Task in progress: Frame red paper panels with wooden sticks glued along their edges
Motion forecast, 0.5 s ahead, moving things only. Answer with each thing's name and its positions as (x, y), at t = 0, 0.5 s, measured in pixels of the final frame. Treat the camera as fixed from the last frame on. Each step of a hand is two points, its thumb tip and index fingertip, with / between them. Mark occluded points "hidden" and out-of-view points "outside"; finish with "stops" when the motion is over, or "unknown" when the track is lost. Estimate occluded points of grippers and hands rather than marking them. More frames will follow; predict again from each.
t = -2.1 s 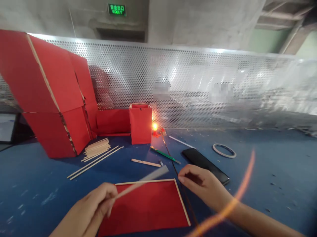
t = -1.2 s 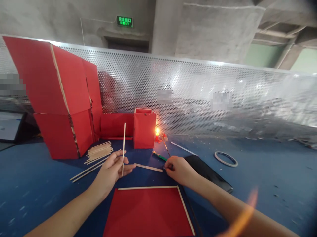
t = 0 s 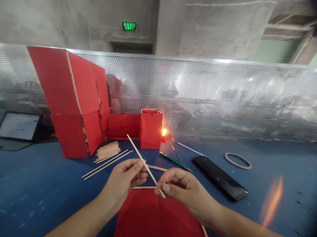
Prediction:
long thin wooden stick: (146, 166) (145, 172)
short hot glue stick stub: (164, 184) (162, 190)
left hand: (147, 163)/(145, 165) (134, 156)/(135, 156)
right hand: (162, 189)/(163, 185) (161, 197)/(161, 190)

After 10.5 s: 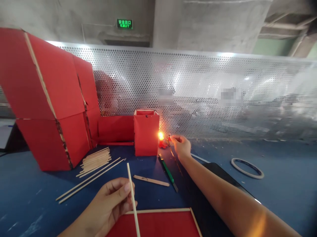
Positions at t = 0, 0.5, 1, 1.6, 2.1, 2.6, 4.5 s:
short hot glue stick stub: (170, 137) (172, 150) (156, 198) (156, 194) (164, 180) (153, 218) outside
right hand: (171, 135)/(172, 134) (175, 153)/(175, 155) (159, 201)/(163, 205) (160, 198)/(162, 201) (166, 184)/(169, 184) (159, 219)/(163, 225) outside

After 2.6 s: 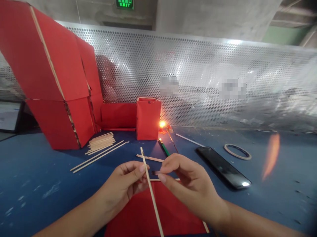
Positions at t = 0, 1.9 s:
short hot glue stick stub: (157, 173) (152, 193)
right hand: (161, 174)/(165, 176) (159, 189)/(160, 197)

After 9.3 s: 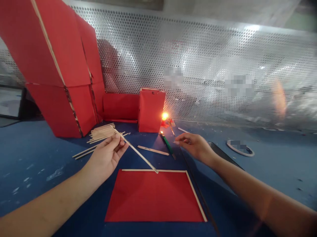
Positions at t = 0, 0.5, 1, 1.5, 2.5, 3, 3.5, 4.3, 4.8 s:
long thin wooden stick: (136, 151) (142, 161) (155, 181) (153, 201) (154, 213) (154, 215) (153, 216) (153, 220) (152, 220)
right hand: (176, 142)/(175, 143) (168, 147)/(166, 149) (155, 181)/(157, 186) (165, 207)/(165, 217) (174, 215)/(173, 229) (172, 218)/(174, 232) (173, 219)/(173, 233) (173, 220)/outside (171, 221)/outside

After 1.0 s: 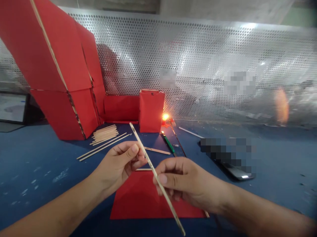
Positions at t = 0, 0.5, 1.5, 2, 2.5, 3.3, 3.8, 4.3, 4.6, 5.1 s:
long thin wooden stick: (156, 176) (155, 196) (156, 208) (156, 210) (156, 211) (156, 215) stops
right hand: (156, 177)/(159, 181) (166, 202)/(167, 211) (175, 209)/(175, 223) (174, 212)/(176, 225) (175, 213)/(175, 226) (175, 214)/(177, 230) (173, 215)/(175, 232) (173, 215)/(173, 228) (173, 215)/(176, 230) (173, 216)/(178, 233)

